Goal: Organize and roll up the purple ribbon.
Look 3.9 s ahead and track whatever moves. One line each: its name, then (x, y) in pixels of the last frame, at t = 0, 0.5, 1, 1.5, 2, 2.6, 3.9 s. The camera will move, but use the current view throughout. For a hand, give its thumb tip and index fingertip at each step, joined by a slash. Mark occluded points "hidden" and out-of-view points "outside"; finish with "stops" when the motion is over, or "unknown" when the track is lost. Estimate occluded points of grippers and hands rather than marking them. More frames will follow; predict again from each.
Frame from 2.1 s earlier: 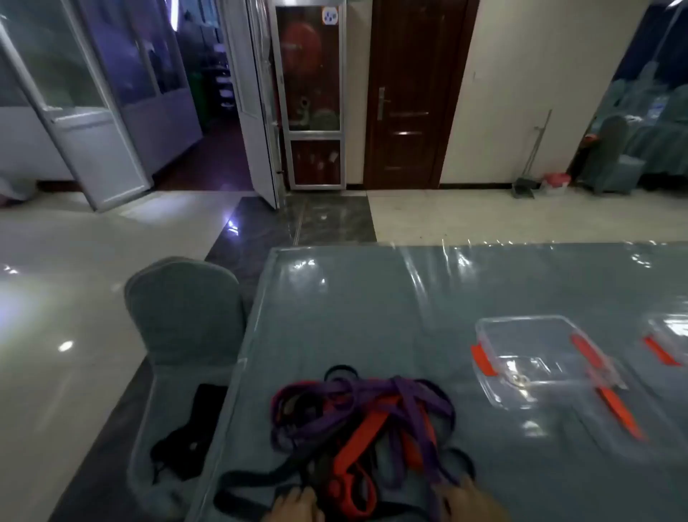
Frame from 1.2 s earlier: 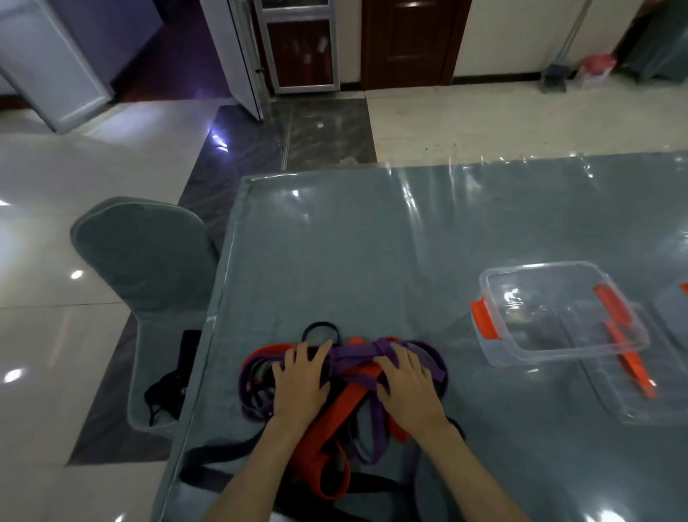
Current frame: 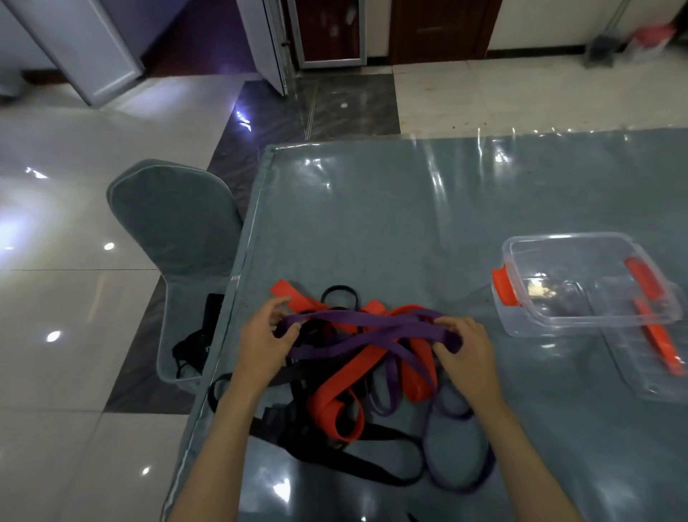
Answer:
purple ribbon: (363, 328) (388, 340) (381, 283) (386, 258) (412, 211) (408, 246) (382, 206)
left hand: (300, 325)/(292, 300) (385, 356)/(393, 323) (353, 280)/(349, 271) (365, 263)/(362, 259) (356, 266)/(353, 266) (425, 296)/(416, 268) (334, 201)/(345, 205)
right hand: (437, 348)/(436, 329) (398, 351)/(394, 337) (429, 339)/(431, 314) (407, 294)/(409, 295) (444, 211)/(460, 215) (396, 213)/(414, 196) (419, 229)/(415, 222)

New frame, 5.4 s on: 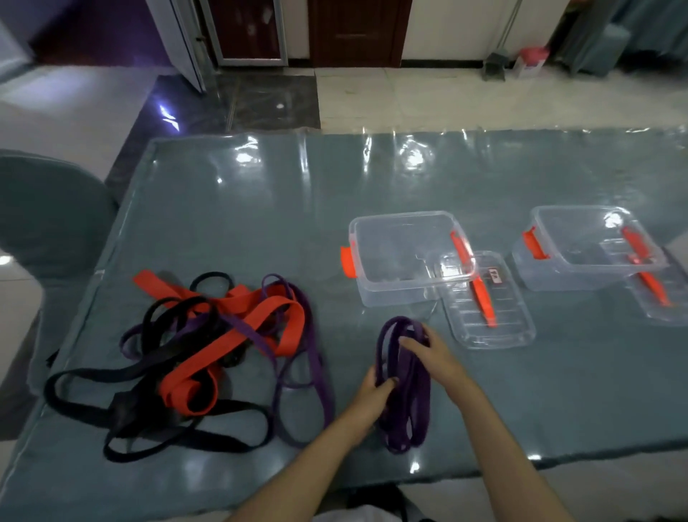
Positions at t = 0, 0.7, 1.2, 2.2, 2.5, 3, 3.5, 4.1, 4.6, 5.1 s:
purple ribbon: (404, 385) (409, 367) stops
purple ribbon: (288, 355) (288, 355) (291, 349) (241, 346) (212, 330) (178, 278) (157, 269) (160, 203) (174, 224) (158, 217)
left hand: (396, 379)/(395, 362) (303, 356)/(302, 342) (268, 358)/(263, 356) (218, 332)/(217, 330) (168, 301)/(172, 294) (110, 222)/(101, 218) (76, 209)/(91, 211) (59, 247)/(74, 250) (157, 274)/(148, 233) (127, 227)/(126, 237)
right hand: (401, 342)/(402, 332) (374, 351)/(373, 338) (313, 393)/(323, 364) (216, 365)/(219, 352) (244, 337)/(251, 310) (169, 291)/(161, 282) (134, 295)/(142, 278) (168, 180)/(172, 176) (120, 179)/(119, 153) (115, 214)/(135, 185)

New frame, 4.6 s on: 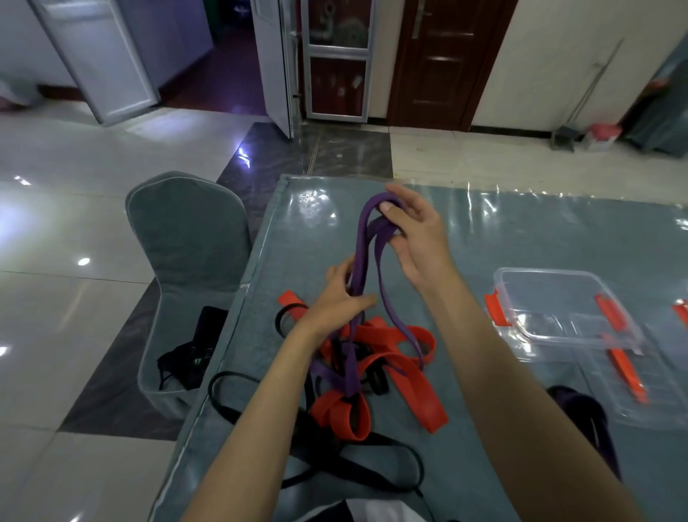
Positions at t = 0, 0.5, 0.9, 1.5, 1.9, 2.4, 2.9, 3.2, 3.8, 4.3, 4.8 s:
purple ribbon: (363, 253) (343, 243) (324, 245) (313, 260) (328, 294) (310, 333) (302, 336) (306, 334) (299, 331) stops
black ribbon: (312, 420) (312, 420) (312, 420) (312, 420) (312, 420) (312, 420) (312, 420) (312, 420) (337, 345) (333, 331) (332, 325)
left hand: (375, 297)/(363, 259) (353, 252)/(347, 260) (337, 224)/(333, 236) (310, 234)/(308, 253) (356, 280)/(356, 292) (314, 332)/(313, 335) (297, 348)/(256, 319) (304, 343)/(283, 305) (309, 359)/(339, 343) (311, 359)/(320, 352) (344, 347)/(329, 321)
right hand: (381, 211)/(385, 190) (370, 240)/(374, 217) (337, 311)/(333, 297) (343, 268)/(348, 267) (343, 306)/(334, 291) (367, 350)/(363, 336) (368, 417)/(358, 396) (379, 352)/(377, 350) (359, 356)/(360, 347) (359, 336)/(358, 328) (357, 325)/(360, 318)

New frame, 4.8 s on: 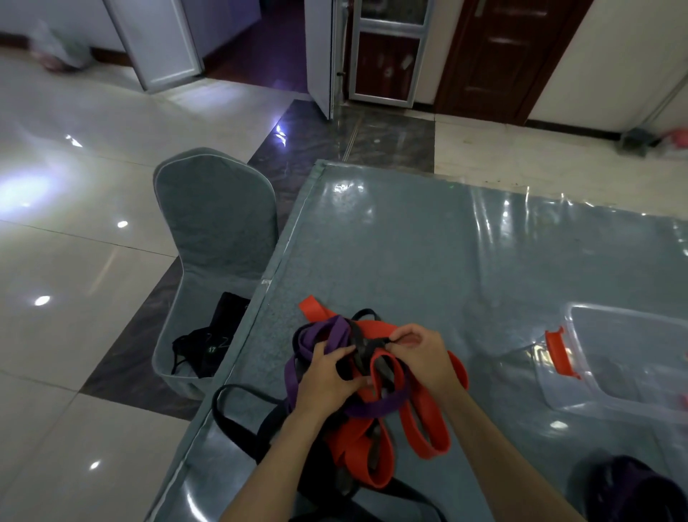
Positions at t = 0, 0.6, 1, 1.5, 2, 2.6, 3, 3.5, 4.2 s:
purple ribbon: (320, 347) (320, 354) (321, 356) (333, 357) (320, 361) (321, 361) (332, 356) (338, 355) (345, 367)
black ribbon: (360, 350) (360, 370) (352, 374) (357, 371) (376, 383) (390, 368) (381, 341) (409, 406) (409, 406)
left hand: (371, 377)/(355, 342) (381, 404)/(362, 350) (367, 405)/(362, 363) (339, 376)/(345, 356) (382, 400)/(357, 355) (332, 399)/(349, 370) (335, 361)/(343, 334) (332, 328)/(340, 313) (335, 340)/(342, 321)
right hand: (388, 351)/(393, 344) (383, 356)/(367, 347) (364, 360)/(357, 359) (373, 349)/(379, 337) (384, 343)/(382, 327) (403, 328)/(405, 317) (421, 316)/(406, 286) (388, 408)/(387, 367) (406, 413)/(398, 393)

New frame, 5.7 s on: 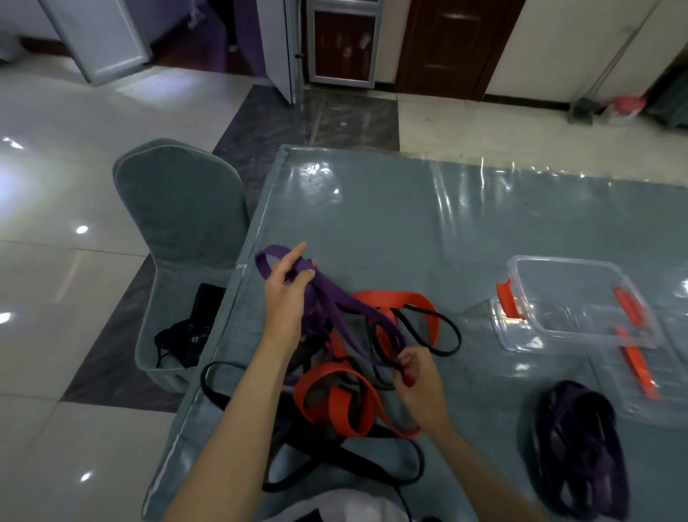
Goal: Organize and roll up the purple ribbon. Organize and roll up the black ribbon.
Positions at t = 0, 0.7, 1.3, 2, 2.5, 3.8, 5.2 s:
purple ribbon: (328, 301) (357, 252) (432, 287) (607, 256) outside (560, 425) (587, 422)
left hand: (311, 275)/(307, 247) (357, 248)/(365, 202) (440, 253)/(451, 233) (410, 375)/(414, 343) (516, 394)/(525, 384) (542, 433)/(535, 410) (354, 332)/(351, 324)
right hand: (400, 377)/(398, 361) (346, 309)/(399, 229) (433, 283)/(448, 241) (658, 233)/(663, 217) outside (577, 405)/(594, 377) (418, 337)/(430, 328)

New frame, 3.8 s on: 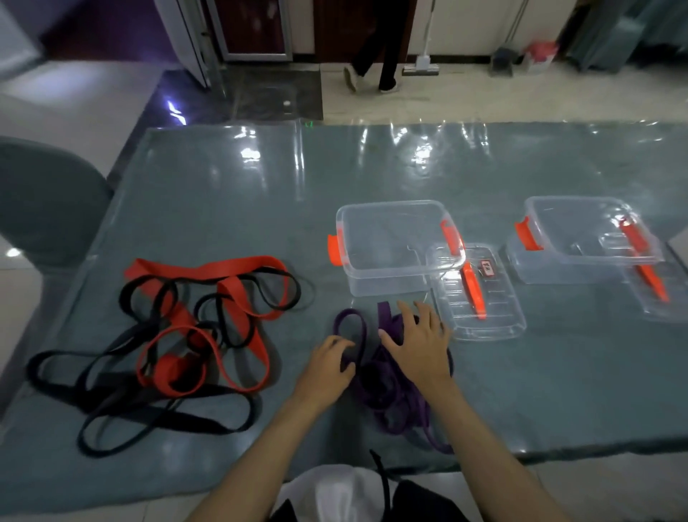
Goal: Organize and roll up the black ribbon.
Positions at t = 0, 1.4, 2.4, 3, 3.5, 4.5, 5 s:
purple ribbon: (389, 355) (411, 348) stops
black ribbon: (167, 328) (190, 308) (171, 262) (169, 303) (172, 328) (147, 298) (161, 293)
left hand: (351, 364)/(352, 344) (177, 302)/(178, 295) (213, 273)/(214, 255) (152, 312)/(158, 305) (160, 342)/(176, 323) (121, 311)/(121, 296) (162, 319)/(166, 294)
right hand: (382, 333)/(403, 306) (258, 298)/(274, 288) (201, 233)/(168, 216) (274, 296)/(260, 279) (202, 339)/(220, 302) (201, 289)/(199, 279) (186, 279)/(173, 262)

